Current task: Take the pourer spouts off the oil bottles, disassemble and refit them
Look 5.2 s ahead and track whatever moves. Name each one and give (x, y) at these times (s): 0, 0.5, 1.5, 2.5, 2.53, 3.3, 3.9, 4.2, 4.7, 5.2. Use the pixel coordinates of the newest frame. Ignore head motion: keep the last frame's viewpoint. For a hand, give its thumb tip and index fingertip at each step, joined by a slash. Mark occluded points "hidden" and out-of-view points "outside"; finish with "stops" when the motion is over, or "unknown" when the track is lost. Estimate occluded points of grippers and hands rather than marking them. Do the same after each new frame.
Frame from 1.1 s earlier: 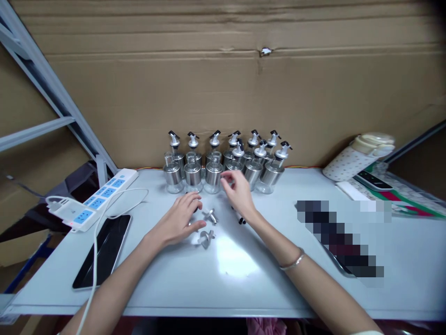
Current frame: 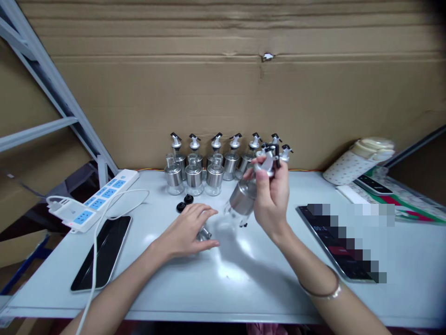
steel-sleeved glass oil bottle: (242, 200) (228, 240) (226, 233) (233, 178) stops
silver pourer spout: (266, 164) (236, 207) (246, 197) (249, 157) (250, 157) (215, 218) (217, 224) (218, 226) (221, 230) (223, 234)
black spout lever: (275, 152) (237, 192) (251, 183) (253, 150) (254, 150) (214, 207) (224, 217) hidden hidden hidden
left hand: (219, 245)/(220, 217) (240, 260)/(231, 223) (236, 249)/(222, 208) (206, 212)/(195, 202) (206, 212)/(196, 202) (220, 222)/(224, 223) (223, 231)/(218, 233) (225, 229)/(221, 237) (226, 230)/(224, 239) (226, 233)/(230, 241)
right hand: (259, 171)/(256, 162) (232, 217)/(225, 202) (223, 212)/(239, 196) (238, 159)/(247, 152) (240, 160)/(249, 152) (213, 237)/(216, 223) (222, 230)/(221, 211) (225, 225)/(218, 214) (228, 223)/(220, 224) (225, 227)/(225, 225)

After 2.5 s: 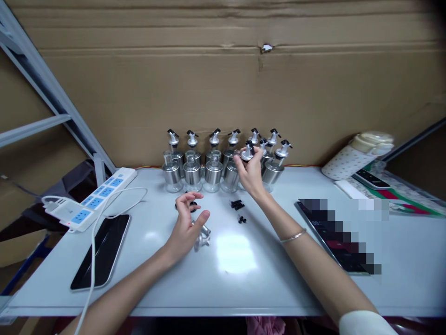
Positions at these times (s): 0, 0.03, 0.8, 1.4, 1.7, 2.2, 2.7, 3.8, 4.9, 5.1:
silver pourer spout: (247, 153) (249, 153) (213, 215) (216, 222) (216, 223) (219, 227) (221, 231) (216, 222) stops
black spout lever: (251, 146) (252, 146) (214, 203) (224, 212) hidden hidden hidden (244, 210) (241, 205) (241, 205)
tiny black spout cap: hidden hidden (209, 199) hidden hidden hidden hidden (217, 208) stops
left hand: (204, 209)/(194, 200) (204, 209)/(194, 200) (219, 219)/(222, 220) (222, 228)/(217, 230) (223, 226)/(219, 234) (224, 227)/(223, 235) (224, 230)/(229, 237) (222, 228)/(218, 229) stops
right hand: (236, 156)/(246, 148) (238, 157)/(247, 148) (212, 234)/(215, 220) (220, 227)/(220, 208) (223, 222)/(217, 211) (227, 220)/(219, 221) (223, 224)/(224, 222) (245, 201)/(244, 203) (244, 226)/(237, 225) (247, 227)/(241, 229)

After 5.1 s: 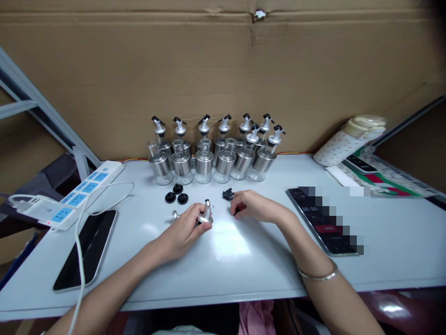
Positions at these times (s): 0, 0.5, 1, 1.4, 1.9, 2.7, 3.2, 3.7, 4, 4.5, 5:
silver pourer spout: (206, 214) (206, 214) (209, 226) (213, 229) (203, 217) (194, 216) (195, 215) (195, 208) (198, 210) (204, 206) (200, 205)
round black stopper: hidden hidden (202, 232) (204, 235) (198, 231) (190, 226) (190, 225) (195, 217) (205, 217) (213, 206) (212, 205)
tiny black spout cap: (207, 200) (206, 199) hidden hidden hidden (217, 200) hidden hidden hidden hidden hidden
left hand: (210, 220)/(206, 221) (212, 220)/(207, 221) (214, 235)/(212, 232) (218, 238)/(216, 235) (214, 221)/(214, 221) (201, 205)/(201, 224) (202, 204)/(203, 222) (197, 195)/(203, 210) (196, 202)/(205, 203) (201, 212)/(202, 206) (196, 206)/(197, 208)
right hand: (238, 216)/(232, 218) (212, 229)/(217, 220) (213, 209)/(227, 223) (215, 211)/(233, 224) (212, 202)/(225, 220) (219, 201)/(216, 204) (244, 204)/(240, 205) (237, 200)/(238, 202) (199, 227)/(200, 216) (211, 200)/(222, 218) (211, 206)/(212, 214)

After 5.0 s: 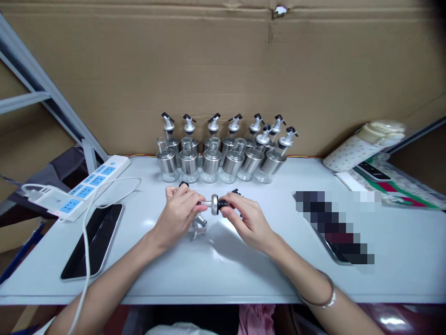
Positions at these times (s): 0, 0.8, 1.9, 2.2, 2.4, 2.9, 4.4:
steel-sleeved glass oil bottle: (251, 164) (251, 164) (251, 164) (251, 164) (251, 164) (251, 164) (226, 241)
silver pourer spout: (212, 204) (214, 211) (190, 215) (194, 214) (194, 214) (194, 214) hidden
silver pourer spout: (263, 137) (263, 137) (263, 137) (263, 137) (263, 137) (263, 137) (244, 220)
round black stopper: (222, 205) (226, 214) (195, 189) stops
left hand: (206, 205)/(204, 207) (204, 207)/(199, 221) (189, 219)/(192, 220) (197, 242)/(198, 213) (199, 257)/(203, 219) (204, 229)/(200, 214) (240, 269)/(226, 203)
right hand: (221, 206)/(221, 214) (224, 218)/(229, 220) (213, 198)/(208, 189) (210, 213)/(209, 208) (211, 244)/(209, 234) (266, 152)/(275, 143) (241, 229)/(234, 209)

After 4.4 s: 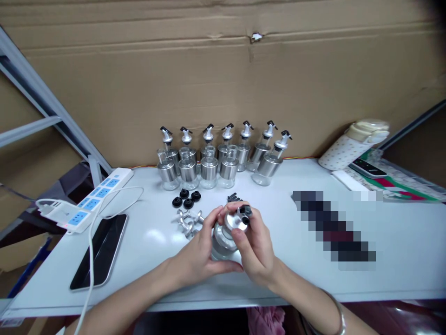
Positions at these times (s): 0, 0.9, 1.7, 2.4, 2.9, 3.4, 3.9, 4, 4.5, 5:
steel-sleeved glass oil bottle: (224, 242) (224, 239) (230, 233) (249, 169) stops
silver pourer spout: (237, 220) (233, 214) (273, 217) (270, 144) (257, 167) (197, 217) hidden hidden hidden hidden
left hand: (239, 269)/(223, 206) (236, 257)/(230, 221) (236, 267)/(223, 208) (208, 226)/(204, 200) (206, 224)/(197, 196) (192, 209)/(201, 208) (195, 212)/(202, 210) (195, 212)/(204, 212) (226, 208)/(230, 210) (229, 209)/(231, 211)
right hand: (235, 229)/(227, 210) (230, 229)/(223, 206) (241, 225)/(268, 216) (252, 149)/(266, 140) (242, 168)/(248, 162) (218, 195)/(216, 197) (230, 189)/(229, 190) (233, 190)/(230, 191) (251, 217)/(246, 223) (245, 221)/(243, 223)

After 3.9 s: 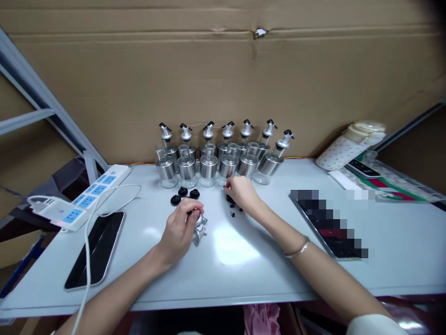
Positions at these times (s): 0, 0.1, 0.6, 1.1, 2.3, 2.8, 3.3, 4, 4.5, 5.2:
silver pourer spout: hidden hidden hidden hidden hidden hidden hidden (223, 216) (219, 223) (212, 235)
left hand: (194, 211)/(202, 209) (194, 211)/(203, 211) (225, 207)/(228, 208) (227, 207)/(230, 209) (228, 219)/(231, 218) (236, 229)/(235, 233) (232, 226)/(235, 229) (231, 220)/(233, 209) (238, 219)/(241, 217) (234, 251)/(212, 219)
right hand: (229, 187)/(228, 188) (232, 189)/(229, 189) (250, 216)/(245, 222) (244, 219)/(241, 221) (243, 205)/(236, 208) (246, 209)/(242, 210) (250, 219)/(238, 220) (246, 212)/(243, 215) (250, 219)/(243, 220) (218, 230)/(211, 230)

